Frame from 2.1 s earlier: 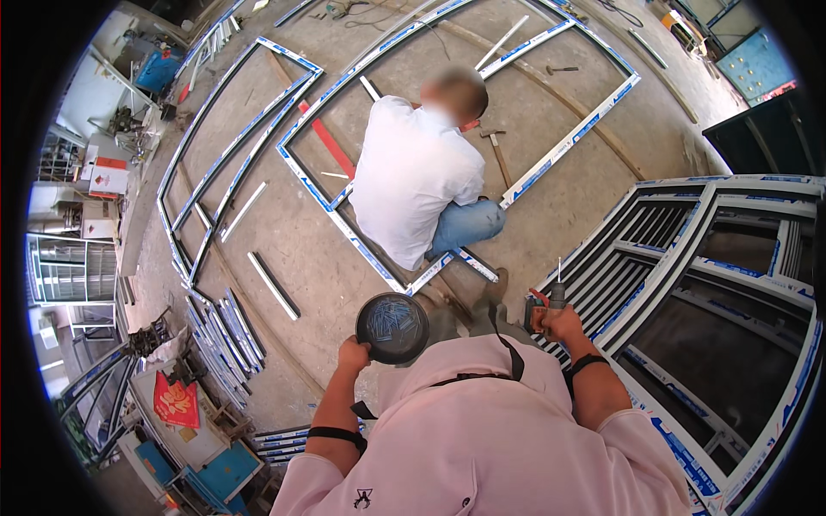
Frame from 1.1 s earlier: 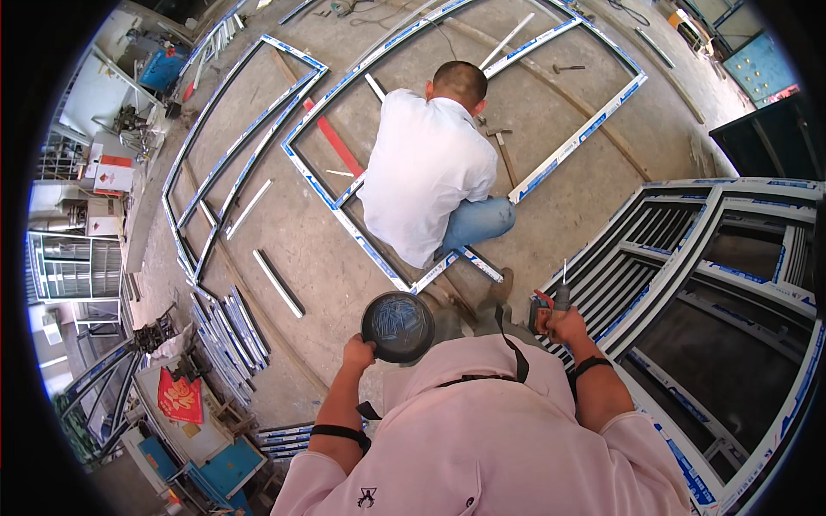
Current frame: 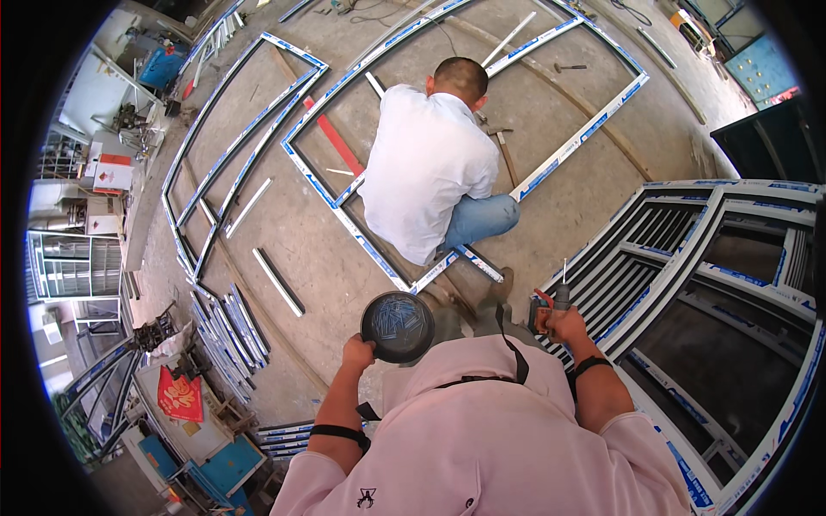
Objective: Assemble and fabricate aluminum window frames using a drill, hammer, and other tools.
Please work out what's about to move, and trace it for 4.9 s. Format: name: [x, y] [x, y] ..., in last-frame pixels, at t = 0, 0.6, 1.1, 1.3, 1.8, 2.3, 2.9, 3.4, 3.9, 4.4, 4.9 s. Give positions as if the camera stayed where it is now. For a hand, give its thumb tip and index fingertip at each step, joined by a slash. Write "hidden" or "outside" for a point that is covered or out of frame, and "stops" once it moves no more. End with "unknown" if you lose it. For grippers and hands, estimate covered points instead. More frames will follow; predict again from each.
black pan of screws: [398, 326] [398, 327] [401, 327] [402, 328] [413, 323] [434, 299] [422, 248] [420, 232] [432, 217] [462, 177] [447, 176]
orange cordless drill: [551, 307] [550, 307] [551, 307] [550, 308] [555, 303] [572, 302] [574, 304] [570, 277] [564, 237] [570, 228] [571, 232]
left hand: [377, 343]/[374, 345] [377, 343]/[373, 345] [378, 344]/[375, 344] [377, 346]/[375, 346] [372, 343]/[370, 343] [374, 321]/[373, 322] [378, 293]/[379, 294] [391, 282]/[391, 284] [387, 260]/[388, 261] [421, 202]/[423, 204] [421, 198]/[424, 200]
right hand: [552, 323]/[574, 315] [552, 324]/[573, 315] [553, 326]/[572, 316] [550, 325]/[571, 316] [554, 321]/[572, 311] [571, 323]/[588, 312] [574, 327]/[589, 315] [573, 293]/[589, 287] [567, 255]/[580, 252] [574, 241]/[585, 238] [579, 243]/[588, 236]

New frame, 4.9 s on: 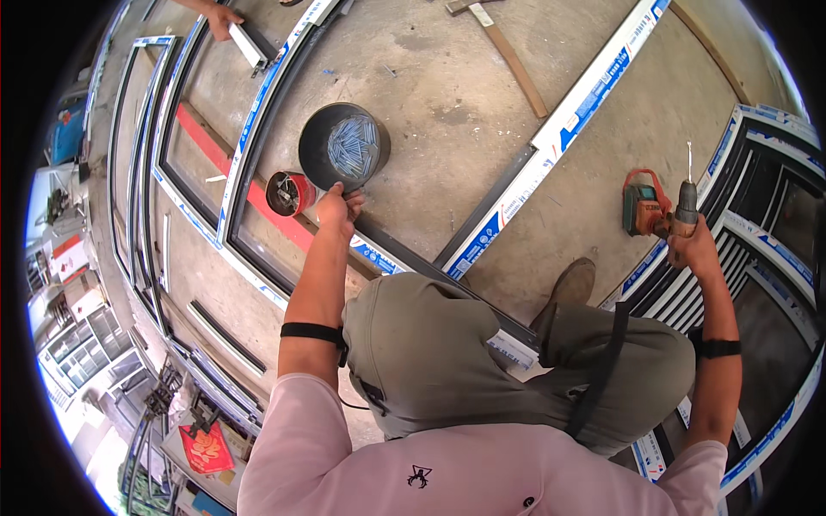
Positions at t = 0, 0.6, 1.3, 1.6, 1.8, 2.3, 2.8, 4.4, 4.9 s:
black pan of screws: [345, 147] [309, 166] [309, 166] [309, 166] [339, 153] [236, 257] [301, 355] [313, 357] [313, 357]
short aluminum profile with blue-white film: [413, 268] [397, 255] [422, 140] [475, 146] [463, 144] [494, 142] [496, 168] [358, 188] [356, 174]
left hand: [343, 185]/[352, 185] [377, 231]/[376, 235] [361, 106]/[372, 107] [344, 140]/[326, 144] [352, 178]/[342, 188] [249, 293]/[251, 294] [315, 359]/[316, 357] [364, 97]/[391, 122] [372, 91]/[397, 112]
right hand: [678, 239]/[690, 218] [687, 231]/[708, 196] [554, 248]/[556, 171] [556, 248]/[559, 187] [552, 241]/[539, 188] [539, 176]/[527, 163] [508, 169]/[508, 173] [418, 242]/[419, 247] [422, 189]/[429, 174]

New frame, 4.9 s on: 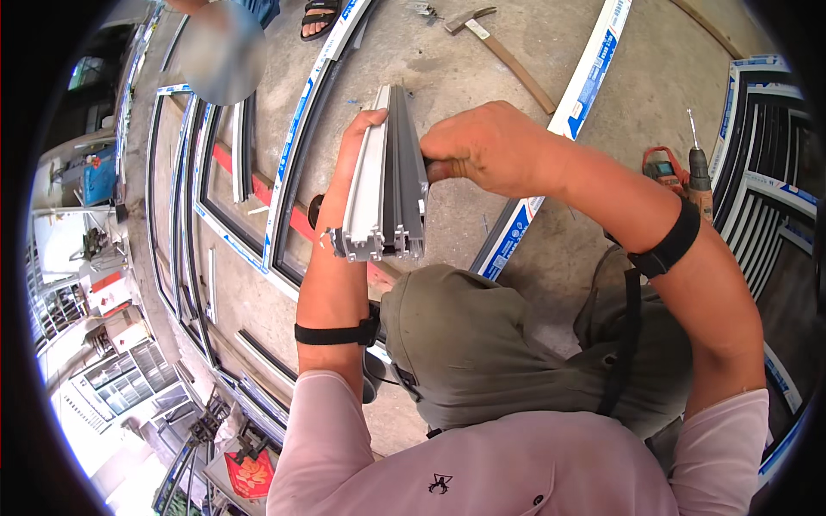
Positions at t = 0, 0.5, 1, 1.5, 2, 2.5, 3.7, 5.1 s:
short aluminum profile with blue-white film: [383, 170] [381, 156] [413, 156] [507, 202] [497, 197] [478, 225] [410, 239] [435, 117]
wooden-handled claw hammer: [505, 57] [523, 54] [497, 53] stops
left hand: [390, 105]/[414, 121] [396, 90]/[441, 121] [353, 151]/[455, 155] [492, 82]/[539, 106] [491, 97]/[513, 125] [476, 107]/[501, 137] [432, 115]/[473, 140] [445, 97]/[435, 107]
right hand: [441, 174]/[445, 161] [547, 91]/[536, 60] [561, 26]/[569, 1] [599, 58]/[589, 49] [568, 59]/[575, 49] [535, 74]/[528, 61] [529, 73]/[525, 78] [579, 394]/[601, 329]

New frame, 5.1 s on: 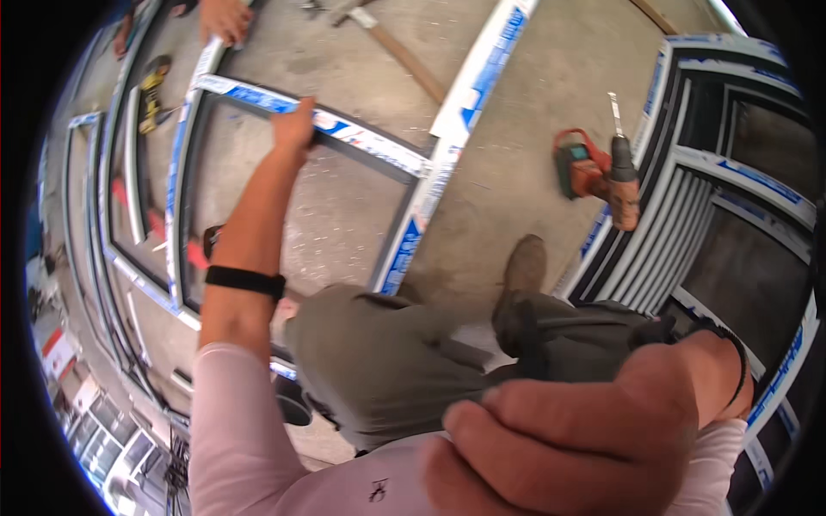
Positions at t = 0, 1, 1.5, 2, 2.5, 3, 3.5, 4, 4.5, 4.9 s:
short aluminum profile with blue-white film: [316, 123] [312, 136] [291, 159] [299, 161] [317, 145] [329, 111] [342, 107] [355, 109] stops
small bunch of screws: hidden [497, 187] [477, 195] [459, 202] [468, 196] [477, 190] hidden hidden hidden hidden
left hand: [325, 99]/[317, 111] [366, 148]/[364, 155] [353, 172]/[343, 182] [346, 165]/[347, 171] [364, 147]/[380, 156] [402, 127]/[411, 139] [410, 138]/[416, 147] [400, 132]/[411, 139] stops
right hand: [452, 511]/[467, 455] [509, 222]/[507, 197] [486, 216]/[482, 189] [474, 203]/[474, 199] [483, 112]/[471, 115] [471, 138]/[471, 134] [477, 194]/[476, 192] [463, 179]/[466, 175] [452, 165]/[452, 162] [444, 159]/[445, 151]

